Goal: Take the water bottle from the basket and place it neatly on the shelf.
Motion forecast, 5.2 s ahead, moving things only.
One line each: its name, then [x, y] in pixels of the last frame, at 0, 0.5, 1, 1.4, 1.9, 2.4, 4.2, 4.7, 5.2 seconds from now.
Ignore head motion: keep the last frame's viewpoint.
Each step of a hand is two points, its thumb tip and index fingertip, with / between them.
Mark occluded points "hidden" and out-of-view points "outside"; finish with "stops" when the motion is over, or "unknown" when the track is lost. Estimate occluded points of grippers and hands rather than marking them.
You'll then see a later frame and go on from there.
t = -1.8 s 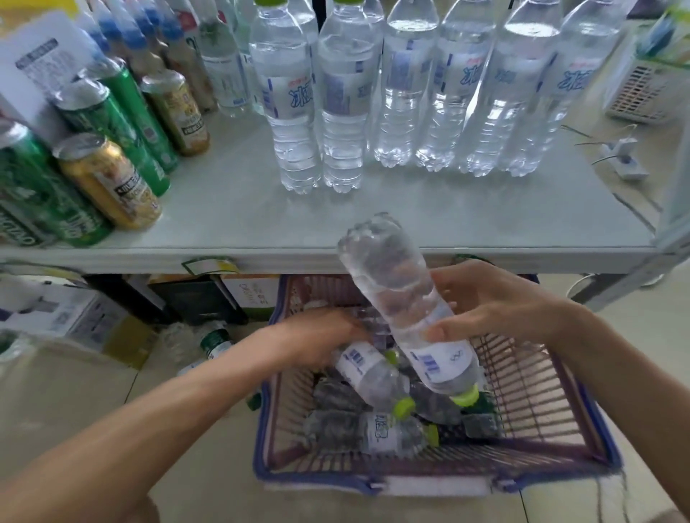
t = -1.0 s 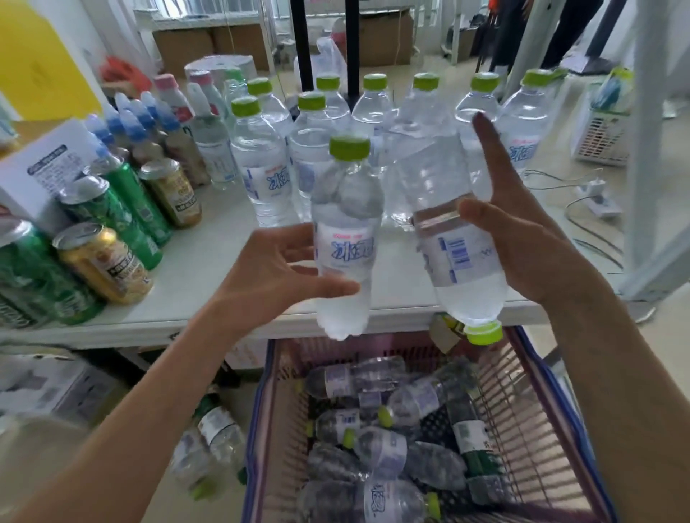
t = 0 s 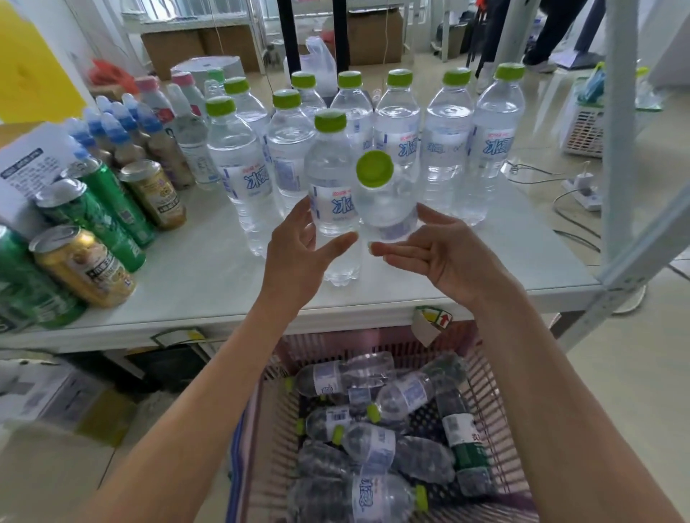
clear water bottle with lime cap: [386, 205] [418, 183] [406, 176] [404, 177] [399, 176] [387, 168] [393, 177] stops
clear water bottle with lime cap: [335, 199] [340, 197] [340, 196] [352, 187] [350, 179] [341, 173] [345, 179] stops
left hand: [354, 238]/[328, 201] [360, 236]/[332, 197] [365, 231]/[338, 222] [375, 230]/[330, 225] [376, 218]/[329, 206] [359, 229]/[331, 223] [394, 277]/[372, 219] [388, 279]/[372, 223] [377, 318]/[385, 317]
right hand: [407, 243]/[394, 203] [404, 216]/[400, 199] [394, 203]/[396, 194] [395, 211]/[405, 191] [386, 220]/[403, 204] [379, 226]/[401, 206] [378, 86]/[392, 82] [382, 81]/[394, 76] [402, 227]/[410, 240]

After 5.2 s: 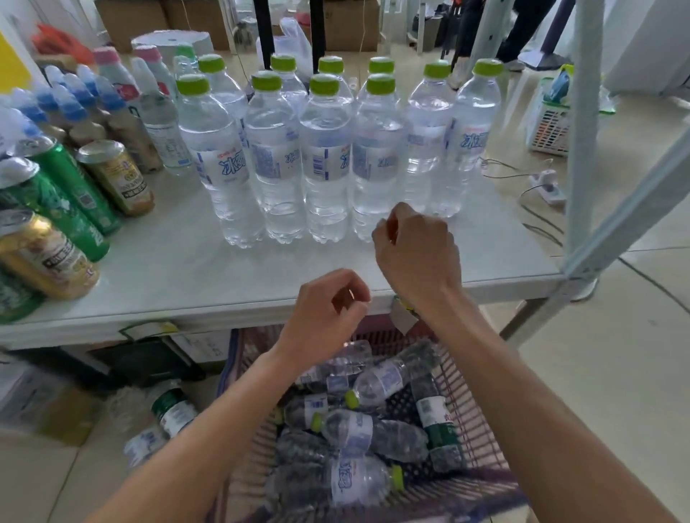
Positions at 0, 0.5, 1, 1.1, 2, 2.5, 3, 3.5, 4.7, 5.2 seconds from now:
clear water bottle with lime cap: [333, 482] [333, 482] [344, 484] [346, 481] [329, 419] [408, 320] [447, 180] [431, 174] [427, 160] [427, 160]
clear water bottle with lime cap: [390, 376] [390, 376] [382, 382] [382, 382] [414, 346] [500, 194] [499, 173] [483, 169] [477, 161] [477, 161]
clear water bottle with lime cap: [307, 448] [307, 448] [307, 448] [307, 448] [307, 448] [307, 448] [307, 448] [307, 448] [307, 448] [341, 468]
left hand: [357, 307]/[366, 306] [325, 397]/[319, 405] [298, 502]/[315, 467] [305, 512]/[323, 470] [301, 439]/[334, 400] [379, 362]/[392, 312] [457, 229]/[434, 190] [445, 225]/[404, 204] [301, 446]/[298, 449] [294, 491]/[309, 447]
right hand: [383, 217]/[390, 230] [362, 323]/[389, 339] [392, 381]/[377, 362] [398, 379]/[378, 350] [423, 383]/[421, 350] [501, 251]/[484, 208] [470, 192]/[488, 171] [456, 244]/[472, 215] [422, 434]/[424, 435] [364, 446]/[377, 440]

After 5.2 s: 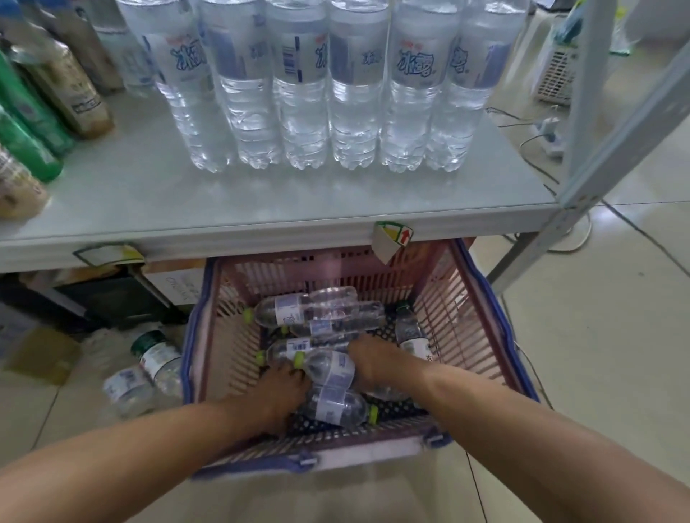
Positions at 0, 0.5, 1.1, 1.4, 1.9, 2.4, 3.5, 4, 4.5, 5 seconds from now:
clear water bottle with lime cap: [323, 404] [318, 399] [313, 336] [293, 277] [188, 102] [174, 94] stops
clear water bottle with lime cap: [347, 372] [344, 358] [349, 206] [364, 85] [281, 103] [248, 97] [240, 83] stops
clear water bottle with lime cap: [302, 307] [302, 307] [302, 307] [302, 307] [302, 307] [302, 307] [316, 346] [325, 340] [305, 332] [254, 273]
clear water bottle with lime cap: [335, 324] [335, 324] [335, 324] [335, 324] [335, 324] [335, 324] [335, 324] [346, 377] [338, 283] [351, 157]
left hand: [276, 424]/[292, 386] [307, 404]/[321, 381] [283, 360]/[306, 310] [258, 327]/[283, 253] [223, 158]/[188, 113] [210, 145]/[166, 108] [279, 366]/[284, 358] [308, 372]/[306, 348] [296, 334]/[288, 311] [248, 270]/[241, 207]
right hand: [345, 383]/[358, 376] [351, 383]/[351, 361] [360, 262]/[348, 217] [361, 168]/[358, 112] [266, 144]/[290, 98] [237, 140]/[267, 82] [372, 367]/[364, 359] [366, 379]/[363, 368] [365, 319]/[358, 278] [356, 232]/[353, 158]

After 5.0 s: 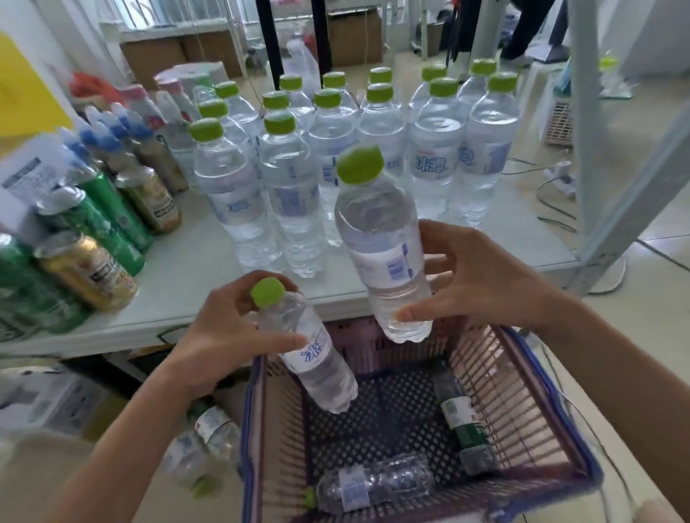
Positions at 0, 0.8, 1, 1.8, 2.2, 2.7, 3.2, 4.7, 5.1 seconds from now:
clear water bottle with lime cap: [305, 345] [353, 200] [357, 197] [343, 191] stops
clear water bottle with lime cap: [386, 248] [415, 190] [412, 192] [405, 190] [397, 186] stops
clear water bottle with lime cap: [370, 483] [370, 483] [370, 483] [370, 483] [370, 483] [376, 482] [367, 446] [372, 388] [437, 305]
water bottle with dark green cap and label: [461, 418] [461, 418] [461, 418] [461, 418] [461, 418] [460, 417] [445, 413] [521, 344] [547, 290]
left hand: [305, 349]/[298, 296] [381, 192]/[349, 135] [391, 183]/[341, 131] [366, 233]/[326, 165] [398, 353]/[394, 352] [369, 477]/[363, 481] [371, 424]/[349, 431] [430, 360]/[390, 345] [495, 299]/[448, 260]
right hand: [397, 316]/[388, 252] [395, 241]/[420, 210] [391, 243]/[419, 212] [386, 242]/[412, 215] [408, 265]/[424, 257] [454, 431]/[468, 411] [433, 406]/[445, 397] [486, 350]/[497, 323] [514, 299]/[525, 270]

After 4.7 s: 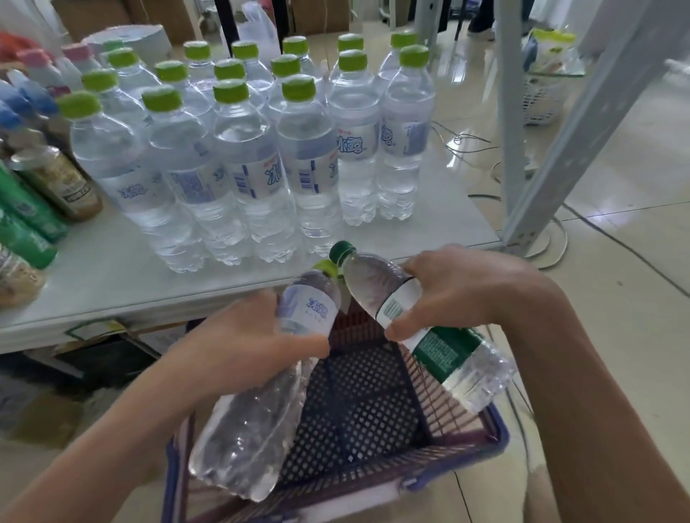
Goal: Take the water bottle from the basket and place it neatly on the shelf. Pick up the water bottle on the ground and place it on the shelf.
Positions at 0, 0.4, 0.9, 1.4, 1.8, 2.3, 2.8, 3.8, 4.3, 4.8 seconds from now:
clear water bottle with lime cap: [275, 377] [346, 291] [391, 176] [376, 169] [382, 163] [373, 165] [367, 166] stops
water bottle with dark green cap and label: [423, 327] [450, 273] [444, 182] [426, 166] [428, 166] [422, 170] [419, 179] stops
clear water bottle with lime cap: [124, 441] [124, 441] [124, 441] [124, 441] [124, 441] [124, 441] [124, 441] [124, 441] [120, 442] [110, 461]
water bottle with dark green cap and label: [154, 413] [154, 413] [154, 413] [154, 413] [154, 413] [154, 413] [154, 413] [154, 413] [165, 424] [182, 422]
left hand: [331, 347]/[300, 333] [388, 285]/[350, 246] [434, 190]/[371, 147] [407, 182]/[352, 139] [402, 185]/[344, 150] [390, 208]/[338, 149] [358, 293]/[360, 251] [62, 458]/[79, 436] [69, 479]/[109, 424] [89, 471]/[118, 429]
right hand: [388, 335]/[407, 306] [411, 284]/[432, 254] [409, 202]/[455, 158] [394, 195]/[437, 155] [399, 216]/[431, 172] [382, 229]/[428, 192] [378, 247]/[435, 215] [116, 414]/[116, 415] [142, 419]/[151, 413] [145, 420]/[163, 407]

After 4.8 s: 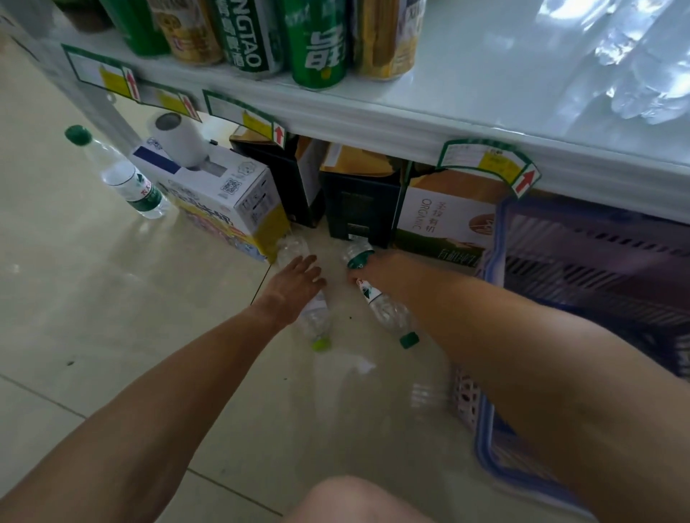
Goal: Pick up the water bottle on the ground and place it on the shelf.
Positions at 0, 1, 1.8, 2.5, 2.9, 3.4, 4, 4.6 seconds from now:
clear water bottle with lime cap: [306, 297] [278, 313] [433, 198] outside outside outside outside outside
water bottle with dark green cap and label: [379, 297] [346, 272] outside outside outside outside outside outside
left hand: [296, 298]/[322, 272] [272, 327]/[275, 302] [421, 258]/[441, 193] outside outside outside outside outside
right hand: [358, 279]/[367, 273] [375, 278]/[368, 258] outside outside outside outside outside outside

